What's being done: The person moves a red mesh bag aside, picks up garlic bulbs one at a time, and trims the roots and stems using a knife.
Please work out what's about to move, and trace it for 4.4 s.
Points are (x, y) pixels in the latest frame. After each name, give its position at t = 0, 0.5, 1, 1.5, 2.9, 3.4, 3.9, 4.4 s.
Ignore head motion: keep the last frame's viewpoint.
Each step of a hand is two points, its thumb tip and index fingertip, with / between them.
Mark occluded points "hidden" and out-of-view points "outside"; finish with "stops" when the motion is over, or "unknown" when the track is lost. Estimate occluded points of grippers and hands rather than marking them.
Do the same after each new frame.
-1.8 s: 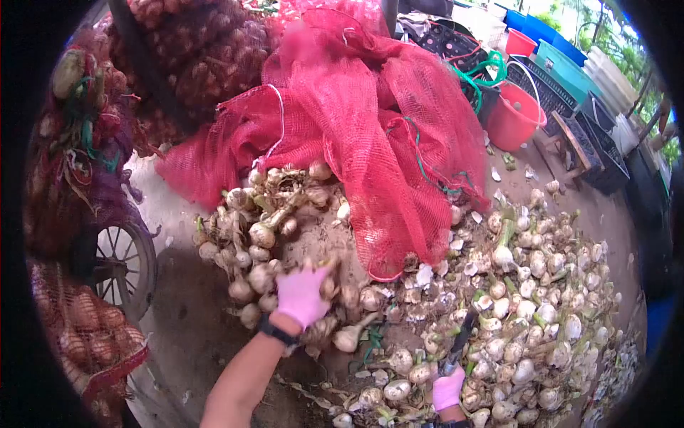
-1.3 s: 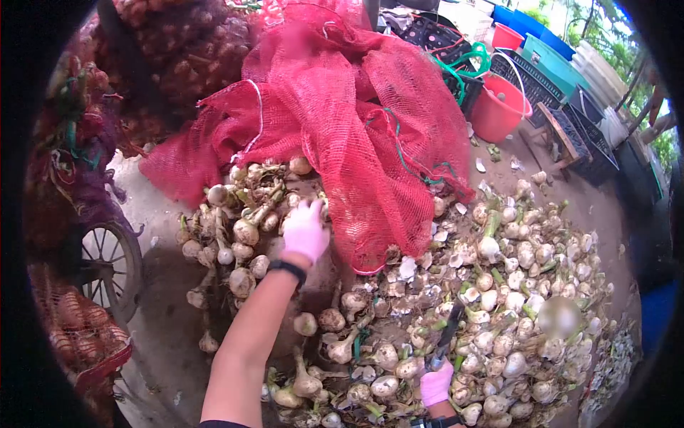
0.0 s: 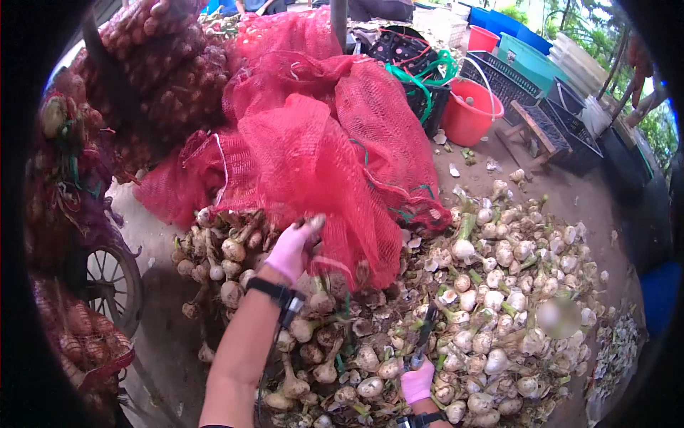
red mesh bag: (331, 171) (333, 236) (390, 261) (391, 269) (352, 298) (345, 370) (364, 357) outside
left hand: (324, 225)/(325, 219) (321, 407)/(326, 398) (396, 244)/(412, 195) (356, 254)/(359, 243) (386, 326)/(373, 285) (339, 345)/(331, 310) (345, 355)/(332, 329) (275, 383)/(312, 355)

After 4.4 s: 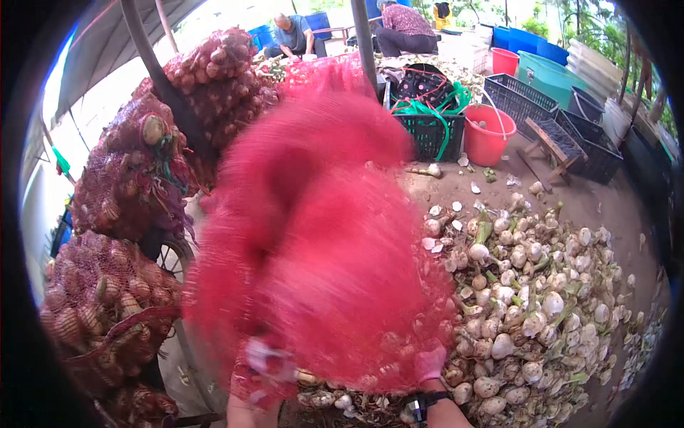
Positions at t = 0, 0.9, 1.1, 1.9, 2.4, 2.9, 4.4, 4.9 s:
red mesh bag: (321, 246) (339, 109) (352, 174) stops
broad-bladed knife: hidden (427, 343) (435, 330) (441, 322) (441, 320) (440, 319) outside outside
garlic bulb: hidden hidden hidden hidden hidden (347, 376) (363, 427) outside
left hand: (310, 295)/(336, 284) (267, 151)/(275, 150) (315, 231)/(328, 238) (344, 286)/(330, 264) (356, 312)/(344, 288) (350, 396)/(326, 363) outside/(375, 423) outside/(370, 427)
right hand: (414, 346)/(419, 342) (418, 348)/(420, 343) (417, 351)/(422, 344) (418, 348)/(425, 339) (421, 348)/(423, 340) (416, 343)/(422, 343) outside outside

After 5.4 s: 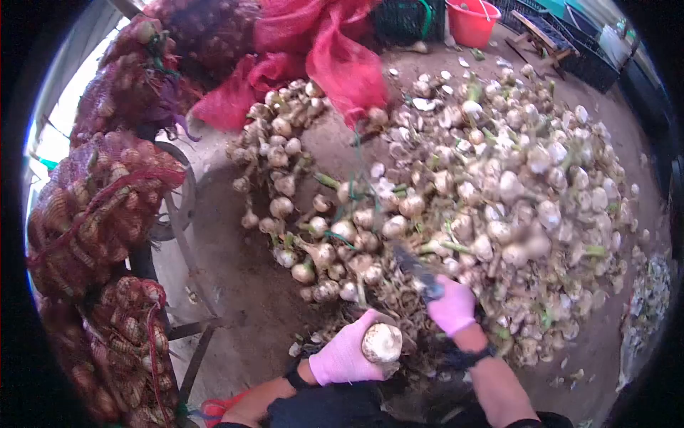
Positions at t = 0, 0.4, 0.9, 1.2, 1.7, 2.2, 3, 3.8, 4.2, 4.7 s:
broad-bladed knife: (415, 270) (397, 284) (412, 294) (433, 290) (422, 262) (368, 296) (417, 264) (361, 298) (361, 312) (399, 275)
garlic bulb: (382, 342) (347, 287) (347, 299) (427, 256) (576, 252) (576, 252) hidden hidden hidden hidden
garlic bulb: (361, 264) (361, 264) (361, 264) (362, 271) (363, 282) (363, 285) (503, 269) hidden hidden hidden
garlic bulb: hidden hidden hidden hidden hidden (359, 269) (340, 261) (367, 285) (366, 292) (357, 290)
left hand: (393, 368)/(393, 324) (364, 300)/(343, 269) (340, 294)/(359, 288) (383, 303)/(380, 241) (368, 294)/(358, 262) (364, 304)/(361, 285) (353, 283)/(346, 255) (378, 307)/(363, 275) (382, 307)/(362, 281) (374, 307)/(358, 270)
right hand: (430, 300)/(429, 294) (414, 307)/(412, 296) (413, 308)/(411, 301) (421, 301)/(420, 293) (412, 301)/(419, 295) (400, 319)/(395, 303) (410, 303)/(413, 300) (395, 323)/(394, 313) (396, 326)/(395, 316) (415, 307)/(412, 299)

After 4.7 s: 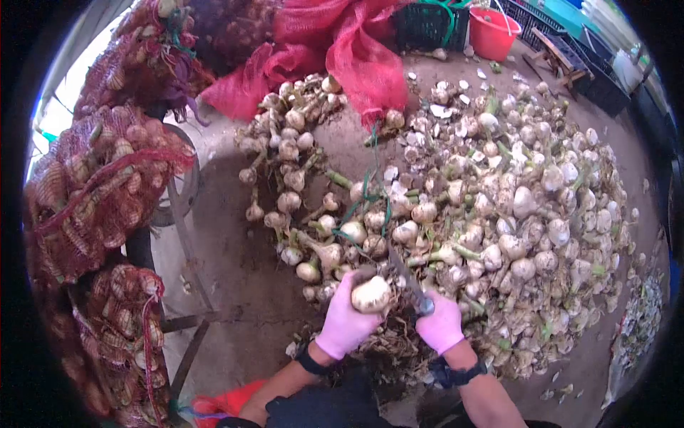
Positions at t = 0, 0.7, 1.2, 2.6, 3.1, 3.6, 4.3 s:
broad-bladed knife: (408, 280) (430, 293) (437, 262) (416, 275) (388, 296) (441, 268) (428, 275)
long-stemmed garlic bulb: (330, 255) (330, 255) (314, 249) (383, 315) (350, 283) (368, 275) (508, 220)
left hand: (386, 312)/(373, 274) (369, 291)/(382, 287) (329, 262)/(326, 240) (399, 328)/(380, 292) (358, 283)/(358, 268) (388, 281)/(387, 260) (359, 304)/(352, 284)
right hand: (422, 313)/(420, 305) (425, 312)/(425, 300) (421, 305)/(424, 293) (431, 314)/(430, 307) (414, 320)/(411, 306) (432, 308)/(427, 293) (423, 309)/(423, 302)

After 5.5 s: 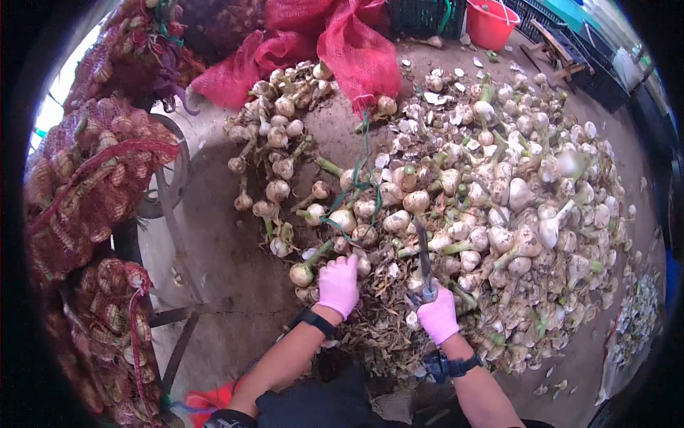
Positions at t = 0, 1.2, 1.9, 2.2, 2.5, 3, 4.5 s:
broad-bladed knife: (424, 260) (373, 315) (424, 271) (418, 285) (388, 278) (372, 291) (415, 287)
garlic bulb: (360, 265) (374, 291) (522, 214) hidden hidden hidden hidden
small garlic bulb: hidden hidden (321, 255) (345, 267) (351, 275) (365, 275) (505, 217)
yellowish garlic bulb with green stem: (301, 274) (301, 274) (301, 274) (301, 274) (301, 274) (301, 274) (319, 265)
left hand: (349, 279)/(354, 260) (390, 324)/(382, 287) (340, 257)/(345, 240) (353, 279)/(340, 256) (364, 287)/(353, 261) (376, 293)/(365, 264) (324, 275)/(322, 257)
right hand: (412, 303)/(413, 294) (407, 314)/(406, 303) (413, 300)/(419, 295) (409, 306)/(414, 299) (403, 308)/(404, 302) (398, 316)/(397, 304) (405, 305)/(406, 297)

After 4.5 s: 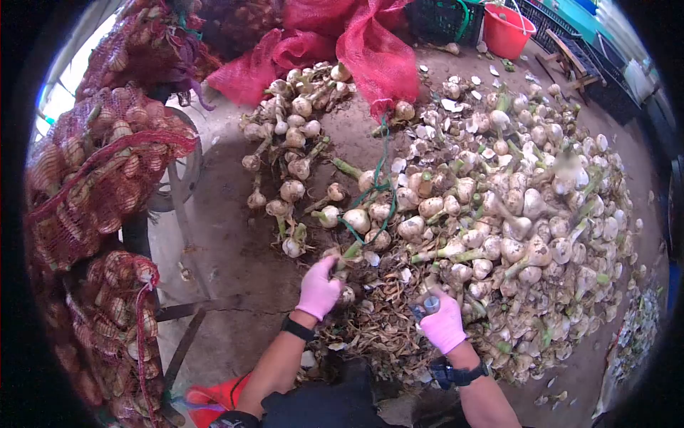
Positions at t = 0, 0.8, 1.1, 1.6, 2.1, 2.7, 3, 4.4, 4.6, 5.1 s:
broad-bladed knife: (427, 293) (421, 280) (404, 278) (369, 307) (432, 274) (439, 268) (429, 273) (415, 302) (417, 289) (407, 300)
yellowish garlic bulb with green stem: (333, 267) (390, 266) (391, 279) (386, 284) (405, 343) hidden hidden hidden hidden hidden
large garlic bulb with dry stem: hidden hidden hidden hidden (338, 294) (340, 294) (356, 296) (361, 306) (351, 299) (362, 278)
left hand: (337, 277)/(336, 259) (368, 288)/(371, 271) (380, 306)/(382, 271) (402, 310)/(385, 264) (414, 335)/(408, 297) (340, 304)/(344, 279) (356, 313)/(357, 279) (327, 286)/(370, 289) (325, 282)/(370, 284) (377, 304)/(364, 256)
right hand: (416, 311)/(418, 302) (421, 310)/(422, 305) (422, 312)/(422, 302) (412, 329)/(411, 315) (431, 308)/(435, 301) (428, 305)/(432, 294) (422, 309)/(424, 302) (414, 319)/(412, 309) stops

